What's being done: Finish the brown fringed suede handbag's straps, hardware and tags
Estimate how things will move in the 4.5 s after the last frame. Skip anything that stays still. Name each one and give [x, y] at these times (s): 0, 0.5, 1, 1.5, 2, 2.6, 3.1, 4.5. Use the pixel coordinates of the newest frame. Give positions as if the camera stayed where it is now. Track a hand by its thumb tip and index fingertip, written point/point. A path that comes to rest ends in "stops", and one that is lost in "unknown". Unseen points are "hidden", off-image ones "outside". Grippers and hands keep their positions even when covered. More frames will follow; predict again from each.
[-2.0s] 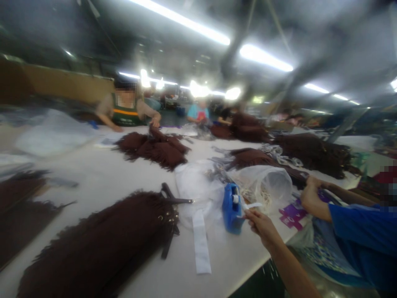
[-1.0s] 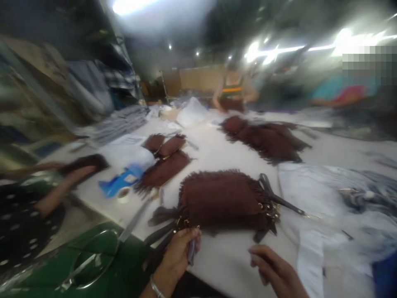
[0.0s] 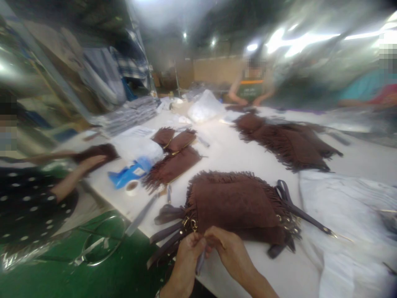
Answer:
right hand: [212, 241]/[206, 245] [213, 240]/[207, 240] [216, 240]/[210, 236] [216, 240]/[210, 241] [214, 241]/[208, 244] [215, 240]/[209, 247] [217, 239]/[212, 236] [211, 244]/[206, 247]

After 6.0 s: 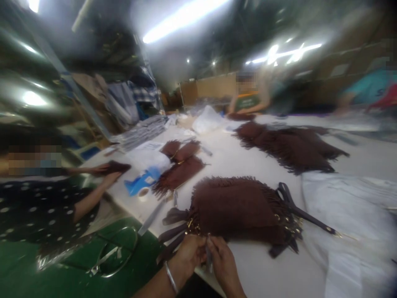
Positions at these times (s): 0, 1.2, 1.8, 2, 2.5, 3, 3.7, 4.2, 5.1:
right hand: [209, 240]/[204, 244] [208, 240]/[211, 244] [209, 242]/[211, 246] [209, 242]/[211, 246] [210, 245]/[211, 246] [209, 244]/[212, 245] [207, 244]/[209, 243] stops

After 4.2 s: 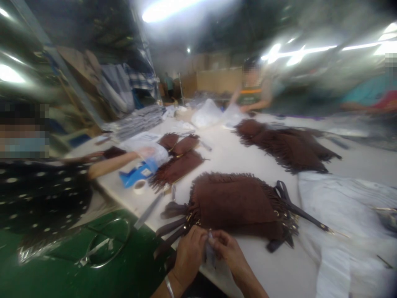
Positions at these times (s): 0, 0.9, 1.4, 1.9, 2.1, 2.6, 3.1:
right hand: [210, 238]/[210, 238] [212, 238]/[211, 238] [213, 238]/[210, 237] [212, 239]/[209, 235] [212, 239]/[211, 235] [220, 260]/[217, 262] [222, 260]/[221, 272]

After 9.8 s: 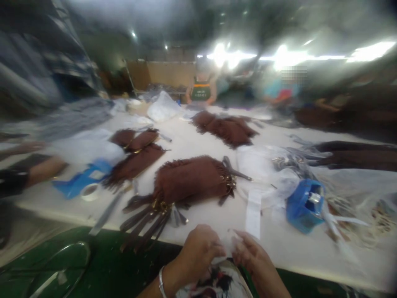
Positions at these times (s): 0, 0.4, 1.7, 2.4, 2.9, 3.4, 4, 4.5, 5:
clear plastic sleeve: [226, 247] [172, 249] [120, 268] [122, 259] [118, 267] [114, 275] [110, 284] [116, 286] [115, 286]
brown wrist strap with gold clasp: [156, 229] [156, 229] [156, 229] [156, 229] [153, 230] [148, 245] [149, 240] stops
left hand: [223, 249]/[215, 256] [169, 259]/[165, 261] [123, 269]/[120, 284] [124, 252]/[130, 257] [131, 246]/[135, 252] unknown
right hand: [238, 242]/[232, 239] [186, 234]/[192, 245] [129, 255]/[136, 261] [167, 218]/[171, 214] [159, 219]/[160, 221] [135, 237]/[138, 247] [138, 232]/[149, 235] [137, 233]/[146, 238] [140, 233]/[149, 239]

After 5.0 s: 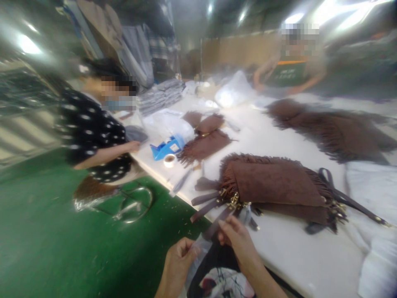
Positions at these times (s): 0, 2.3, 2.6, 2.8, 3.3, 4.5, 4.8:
clear plastic sleeve: [198, 255] hidden [221, 229] [214, 235] [211, 230] [223, 222] [225, 227]
brown wrist strap with gold clasp: [216, 226] hidden [224, 215] [220, 215] [220, 216] [226, 215] [225, 220]

